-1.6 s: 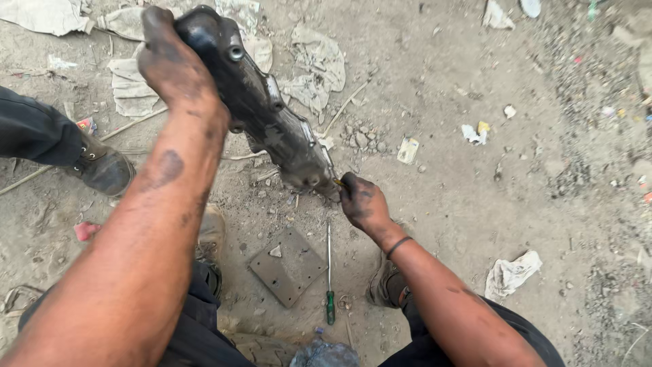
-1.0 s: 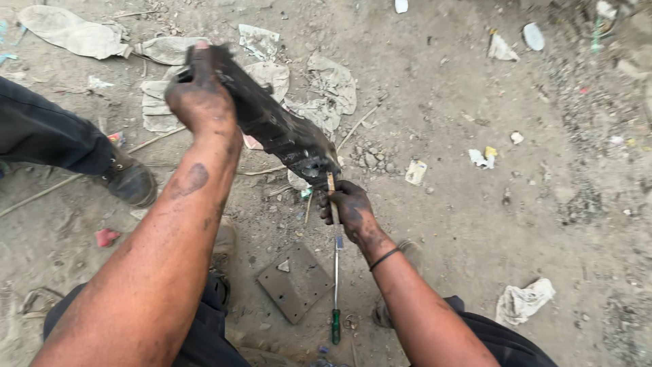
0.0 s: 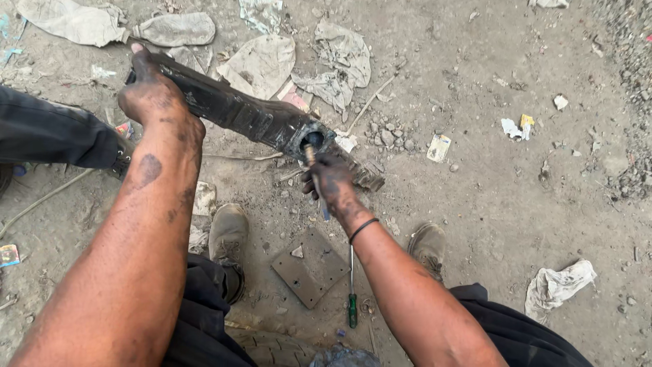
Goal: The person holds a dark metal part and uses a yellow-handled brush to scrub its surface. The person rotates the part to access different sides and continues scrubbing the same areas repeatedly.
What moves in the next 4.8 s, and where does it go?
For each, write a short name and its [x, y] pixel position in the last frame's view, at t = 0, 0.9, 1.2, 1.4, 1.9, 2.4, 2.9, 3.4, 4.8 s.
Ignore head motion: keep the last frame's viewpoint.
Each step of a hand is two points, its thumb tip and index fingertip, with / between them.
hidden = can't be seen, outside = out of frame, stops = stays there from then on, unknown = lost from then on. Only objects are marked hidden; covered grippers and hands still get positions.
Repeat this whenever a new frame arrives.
long dark metal engine cover: [257, 117] [261, 116] [263, 115] [264, 113] [260, 118] [276, 123] [270, 119] [289, 111] [307, 137]
thin yellow-handled brush: [316, 175] [311, 180] [309, 191] [332, 182] [356, 192] [352, 196] [345, 199] [364, 184] [388, 188]
left hand: [174, 106]/[154, 53] [142, 39]/[161, 50] [162, 34]/[174, 42] [187, 41]/[196, 46] [159, 53]/[176, 74] [185, 135]/[184, 106] [149, 57]/[169, 66] [180, 31]/[200, 35] [240, 36]/[233, 40]
right hand: [311, 166]/[308, 160] [307, 186]/[305, 180] [309, 196]/[306, 193] [338, 187]/[334, 188] [361, 202]/[360, 211] [360, 206]/[358, 210] [356, 209]/[353, 216] [372, 193]/[367, 192] [401, 200]/[395, 193]

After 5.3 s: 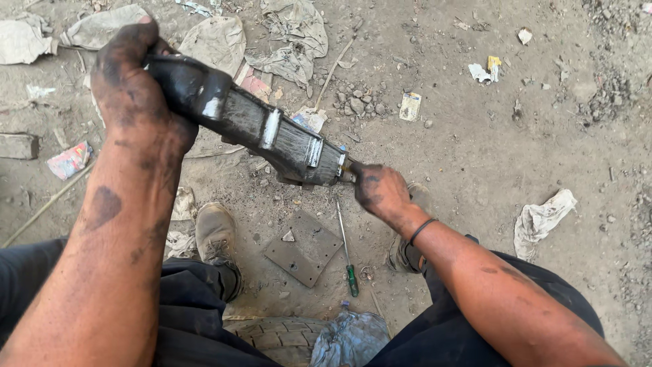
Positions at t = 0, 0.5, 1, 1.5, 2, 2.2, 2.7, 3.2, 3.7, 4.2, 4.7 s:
long dark metal engine cover: [260, 126] [260, 119] [253, 121] [246, 132] [241, 119] [229, 118] [223, 118] [222, 114] [222, 116] [221, 119] [212, 119]
thin yellow-handled brush: [348, 169] [346, 160] [346, 156] [333, 181] [340, 158] [333, 165] [330, 172] [328, 168] [332, 150] [339, 165] [339, 163]
left hand: [143, 18]/[148, 29] [148, 27]/[150, 35] [143, 27]/[143, 33] [142, 19]/[143, 24] [121, 17]/[124, 28] [108, 20]/[111, 31] [99, 27]/[100, 36] [98, 27]/[99, 34] [92, 30]/[96, 30] [88, 42]/[91, 36] [70, 35]/[76, 47]
right hand: [361, 177]/[353, 170] [364, 173]/[351, 164] [359, 168]/[349, 164] [357, 179]/[343, 173] [350, 170]/[344, 164] [342, 165]/[332, 163] [337, 166]/[324, 152] [335, 176]/[327, 170] [336, 156]/[334, 154] [340, 164]/[341, 165] [348, 175]/[342, 170]

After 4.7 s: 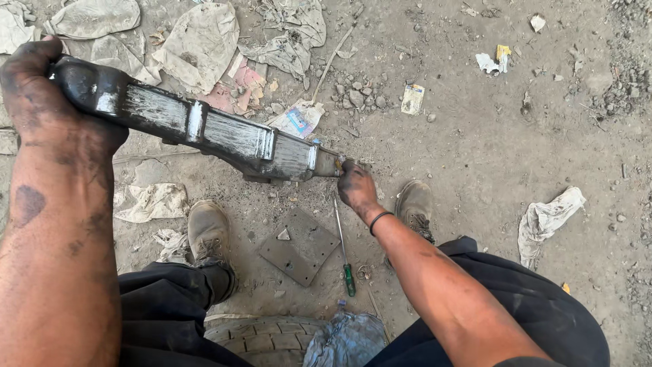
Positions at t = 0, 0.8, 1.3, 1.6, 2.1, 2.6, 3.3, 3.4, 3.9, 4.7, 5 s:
long dark metal engine cover: [204, 124] [206, 127] [210, 128] [212, 122] [219, 125] [217, 130] [223, 122] [225, 122] [224, 123] [231, 131] [233, 128]
thin yellow-handled brush: [339, 165] [334, 176] [339, 181] [340, 147] [290, 152] hidden hidden hidden hidden hidden hidden
left hand: [53, 45]/[60, 56] [59, 40]/[56, 59] [59, 38]/[61, 46] [63, 44]/[73, 44] [70, 43]/[79, 45] [63, 51]/[66, 69] [64, 44]/[68, 60] [64, 33]/[64, 54] [70, 43]/[74, 58] [92, 42]/[87, 47] [90, 55]/[91, 62]
right hand: [348, 177]/[342, 172] [335, 175]/[335, 175] [342, 183]/[342, 182] [340, 147]/[343, 154] [295, 159]/[294, 160] [298, 183]/[287, 154] [293, 159]/[289, 133] [294, 158]/[286, 130] [291, 160]/[294, 137] [296, 154]/[296, 127] [291, 169]/[290, 143]

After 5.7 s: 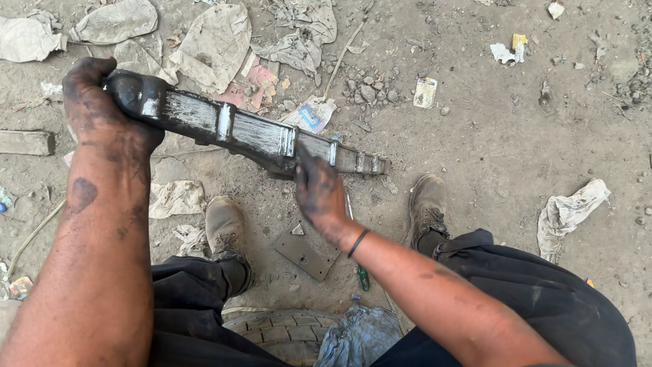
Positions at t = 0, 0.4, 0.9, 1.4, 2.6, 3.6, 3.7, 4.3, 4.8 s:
left hand: [107, 53]/[112, 64] [107, 54]/[103, 65] [104, 58]/[98, 79] [104, 72]/[111, 78] [99, 64]/[100, 70] [144, 76]/[121, 75] [137, 83]/[119, 78] [140, 80]/[119, 80] [144, 78]/[113, 79]
right hand: [301, 168]/[299, 140] [298, 160]/[299, 134] [296, 180]/[296, 161] [298, 171]/[293, 151] [302, 162]/[297, 142] [287, 176]/[281, 154] [289, 168]/[284, 147] [295, 165]/[291, 143] [296, 168]/[294, 149]

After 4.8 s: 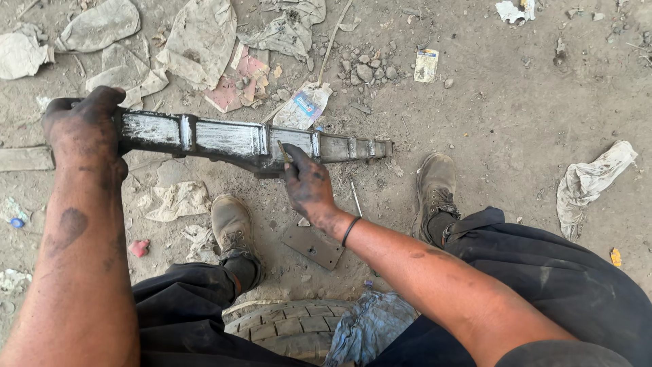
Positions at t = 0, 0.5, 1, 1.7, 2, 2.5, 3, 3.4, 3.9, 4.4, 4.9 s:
right hand: [284, 165]/[281, 145] [279, 167]/[272, 147] [279, 170]/[269, 149] [285, 174]/[275, 151] [280, 179]/[270, 156] [283, 177]/[276, 156] [282, 176]/[273, 150] [282, 175]/[267, 149] [284, 174]/[276, 152] [285, 175]/[276, 155] [284, 177]/[256, 159]

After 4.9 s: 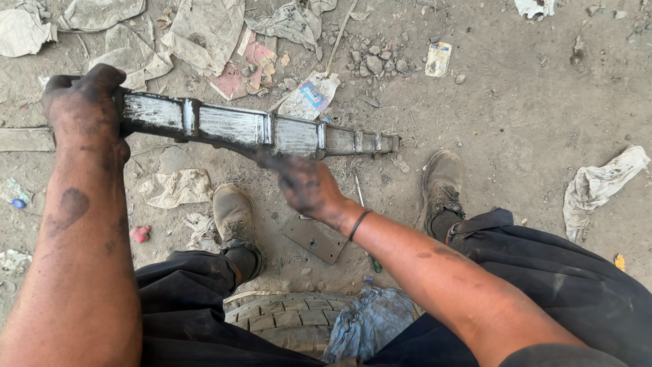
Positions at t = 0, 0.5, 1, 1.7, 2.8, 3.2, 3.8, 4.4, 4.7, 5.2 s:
long dark metal engine cover: [228, 124] [227, 122] [231, 122] [226, 125] [229, 128] [265, 163] [276, 165] [261, 138] [256, 148] [256, 148]
thin yellow-handled brush: hidden hidden hidden [289, 154] [315, 165] [326, 155] [335, 144] [373, 145] [369, 150] [370, 135]
left hand: [117, 71]/[92, 70] [113, 70]/[79, 69] [121, 66]/[78, 67] [123, 62]/[96, 67] [178, 69]/[131, 54] [215, 101]/[183, 116] [219, 109]/[225, 132] [222, 89]/[222, 107] [216, 102]/[215, 117] [215, 94]/[217, 113]
right hand: [289, 169]/[261, 149] [276, 186]/[255, 170] [304, 160]/[296, 160] [303, 163]/[298, 160] [319, 177]/[318, 174] [332, 169]/[331, 158] [338, 154]/[335, 137] [327, 145]/[323, 138] [319, 151]/[330, 153] [321, 148]/[332, 161]

